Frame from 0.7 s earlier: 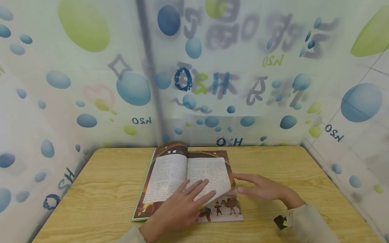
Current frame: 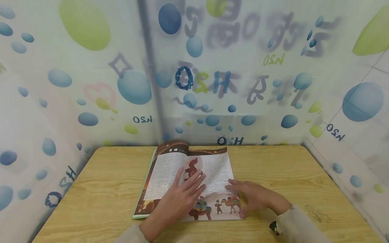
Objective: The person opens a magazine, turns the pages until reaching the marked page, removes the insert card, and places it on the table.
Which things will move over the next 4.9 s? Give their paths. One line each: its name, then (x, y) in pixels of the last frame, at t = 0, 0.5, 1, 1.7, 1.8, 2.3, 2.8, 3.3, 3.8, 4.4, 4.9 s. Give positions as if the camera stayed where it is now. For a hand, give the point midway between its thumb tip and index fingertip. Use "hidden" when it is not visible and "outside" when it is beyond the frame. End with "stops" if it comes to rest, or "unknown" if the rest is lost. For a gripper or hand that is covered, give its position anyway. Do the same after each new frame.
left hand: (197, 192) (190, 197) (183, 198) (183, 196) (183, 197) (184, 196) (196, 203) (197, 205) (204, 201) (202, 202) (193, 200)

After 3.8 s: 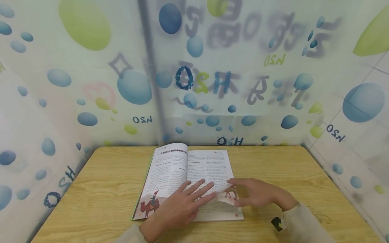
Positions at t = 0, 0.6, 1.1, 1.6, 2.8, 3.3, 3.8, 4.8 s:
left hand: (204, 201) (201, 203) (193, 201) (188, 198) (182, 197) (182, 197) (187, 198) (199, 202)
right hand: (227, 191) (229, 182) (225, 201) (225, 202) (225, 202) (225, 202) (224, 200) (224, 195)

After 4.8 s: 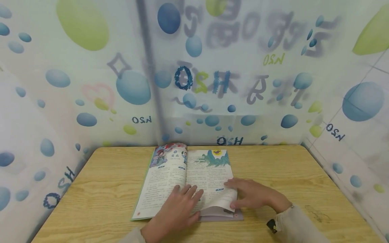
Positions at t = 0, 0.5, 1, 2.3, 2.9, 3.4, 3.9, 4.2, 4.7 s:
left hand: (199, 202) (206, 202) (201, 198) (184, 200) (184, 195) (183, 194) (183, 194) (183, 194) (189, 195)
right hand: (224, 195) (227, 185) (228, 183) (225, 204) (225, 204) (225, 204) (225, 204) (225, 203) (223, 202)

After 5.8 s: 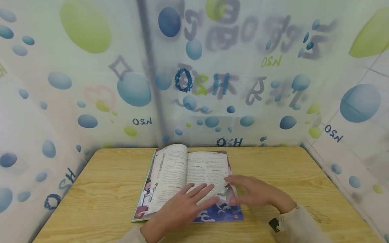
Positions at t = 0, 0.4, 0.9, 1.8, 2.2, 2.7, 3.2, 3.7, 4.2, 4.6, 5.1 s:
left hand: (207, 205) (204, 206) (192, 202) (183, 201) (183, 202) (183, 195) (183, 195) (183, 195) (195, 202) (198, 209) (205, 209)
right hand: (224, 190) (225, 182) (224, 191) (227, 206) (227, 206) (227, 206) (227, 206) (226, 205) (225, 204) (224, 202) (223, 200)

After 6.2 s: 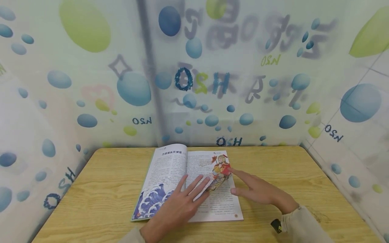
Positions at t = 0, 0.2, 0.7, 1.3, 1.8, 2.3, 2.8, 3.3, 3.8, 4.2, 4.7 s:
left hand: (200, 200) (198, 196) (190, 200) (184, 200) (181, 200) (182, 198) (182, 198) (182, 197) (187, 197) (198, 204) (200, 211)
right hand: (228, 178) (228, 179) (225, 203) (225, 204) unknown

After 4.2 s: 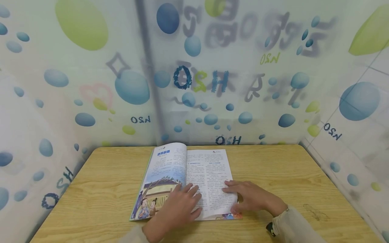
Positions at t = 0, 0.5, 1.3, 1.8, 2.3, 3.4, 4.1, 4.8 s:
left hand: (197, 203) (199, 210) (206, 201) (203, 204) (193, 199) (183, 202) (180, 195) unknown
right hand: (222, 200) (221, 199) (223, 195) (225, 182) (226, 179) (223, 203) stops

